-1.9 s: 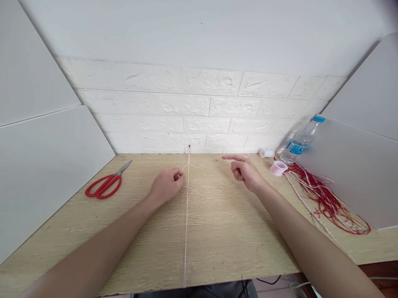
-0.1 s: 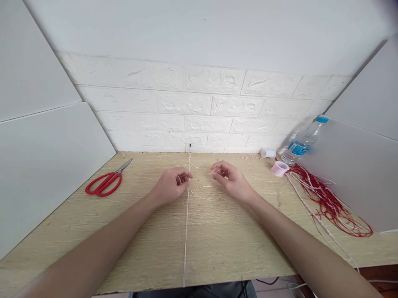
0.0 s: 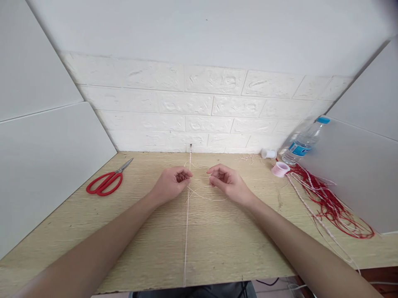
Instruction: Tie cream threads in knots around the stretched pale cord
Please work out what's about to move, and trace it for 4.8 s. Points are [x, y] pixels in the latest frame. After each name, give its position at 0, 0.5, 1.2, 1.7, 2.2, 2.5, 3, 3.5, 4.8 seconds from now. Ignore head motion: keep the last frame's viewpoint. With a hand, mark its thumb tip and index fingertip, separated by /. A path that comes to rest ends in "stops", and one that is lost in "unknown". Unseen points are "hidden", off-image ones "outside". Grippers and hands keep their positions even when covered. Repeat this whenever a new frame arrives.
cream knotting thread: [197, 177] [194, 185] [196, 183] [194, 181] [194, 182] [195, 183] [195, 185] [194, 184] [191, 185]
left hand: [191, 180]/[191, 178] [190, 173]/[188, 171] [193, 176]/[190, 172] [191, 176]/[188, 174] [185, 175]/[186, 174] [190, 182]/[190, 182] [193, 187]/[191, 186] [190, 182]/[187, 185] [183, 188]/[172, 191]
right hand: [211, 178]/[208, 174] [202, 192]/[197, 184] [200, 195]/[196, 196] [205, 192]/[198, 188] [207, 189]/[200, 184] [205, 190]/[199, 186] stops

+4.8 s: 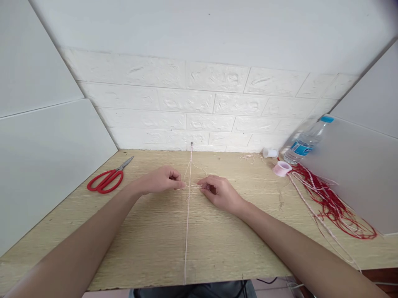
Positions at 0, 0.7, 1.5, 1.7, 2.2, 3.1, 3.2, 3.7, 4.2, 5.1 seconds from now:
left hand: [184, 186]/[172, 189] [174, 161]/[169, 169] [179, 163]/[174, 172] [182, 168]/[177, 176] [181, 164]/[175, 173] [187, 174]/[186, 177] [187, 173]/[186, 177] [186, 176]/[184, 179] [188, 176]/[189, 179] [187, 179]/[188, 180]
right hand: [205, 190]/[198, 186] [206, 189]/[207, 190] [209, 187]/[205, 183] [207, 190]/[203, 184] [203, 189]/[200, 189] [204, 190]/[198, 191] [204, 190]/[198, 190] [204, 190]/[196, 186] [200, 195]/[192, 180] [199, 197]/[189, 189]

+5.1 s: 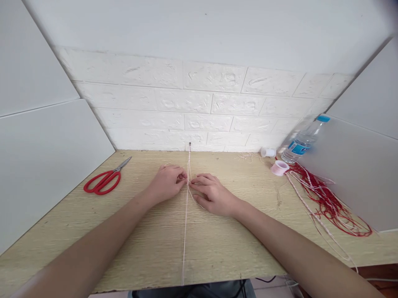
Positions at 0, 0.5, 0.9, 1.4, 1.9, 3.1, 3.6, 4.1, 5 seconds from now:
left hand: [185, 180]/[186, 181] [185, 178]/[187, 177] [187, 178]/[188, 180] [191, 180]/[183, 187] [192, 181]/[186, 188] [194, 186]/[184, 192] [194, 186]/[185, 192] [192, 192]/[186, 193] [191, 193]/[186, 193]
right hand: [197, 197]/[188, 189] [199, 197]/[190, 188] [198, 197]/[190, 187] [200, 195]/[190, 185] [199, 198]/[188, 190] [198, 200]/[190, 197] stops

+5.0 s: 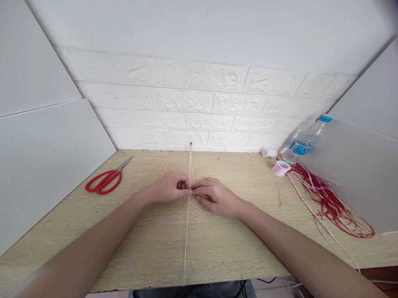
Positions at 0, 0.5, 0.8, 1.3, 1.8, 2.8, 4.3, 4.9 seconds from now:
cream knotting thread: [192, 185] [192, 186] [192, 186] [192, 187] [193, 186] [193, 180] [192, 172] [193, 165]
left hand: [192, 193]/[187, 193] [192, 181]/[181, 188] [192, 182]/[180, 187] [190, 184]/[182, 190] [188, 188]/[185, 187] [186, 180]/[182, 182] [175, 157]/[175, 157] [176, 158]/[176, 158]
right hand: [200, 198]/[192, 199] [200, 198]/[192, 199] [201, 196]/[193, 197] [201, 194]/[194, 194] [204, 191]/[196, 192] [208, 182]/[206, 179] [206, 183]/[202, 176] [219, 169]/[216, 169]

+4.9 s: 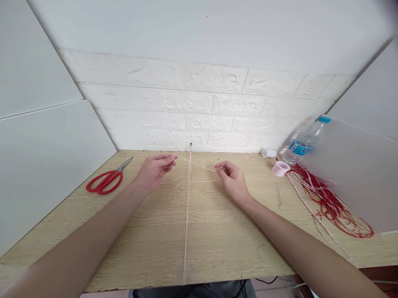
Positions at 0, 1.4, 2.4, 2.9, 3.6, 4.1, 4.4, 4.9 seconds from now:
cream knotting thread: [193, 166] [194, 184] [194, 188] [194, 184] [197, 176] [196, 182] [198, 175] [198, 177]
left hand: [176, 158]/[176, 158] [188, 182]/[186, 182] [190, 178]/[190, 182] [193, 177]/[192, 174] [192, 178]/[188, 182] [195, 180]/[192, 185] stops
right hand: [219, 169]/[216, 169] [203, 188]/[200, 186] [196, 199]/[188, 183] [199, 191]/[191, 179] [207, 180]/[201, 171] [202, 188]/[193, 178] [208, 178]/[201, 168] [204, 188]/[195, 179]

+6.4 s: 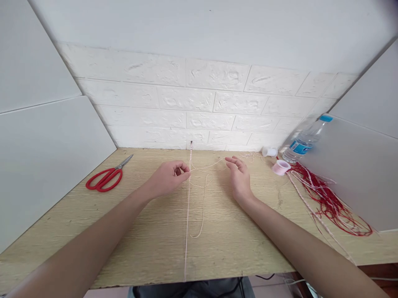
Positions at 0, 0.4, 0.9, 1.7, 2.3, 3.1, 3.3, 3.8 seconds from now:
cream knotting thread: [204, 170] [199, 184] [197, 183] stops
left hand: [191, 175]/[188, 177] [200, 187]/[197, 192] [188, 173]/[186, 177] [191, 177]/[193, 177] [193, 175]/[193, 182] [190, 171]/[187, 173] [194, 174]/[189, 176] [194, 178]/[191, 177]
right hand: [229, 163]/[227, 159] [203, 186]/[197, 176] [207, 197]/[198, 199] [203, 198]/[195, 199] stops

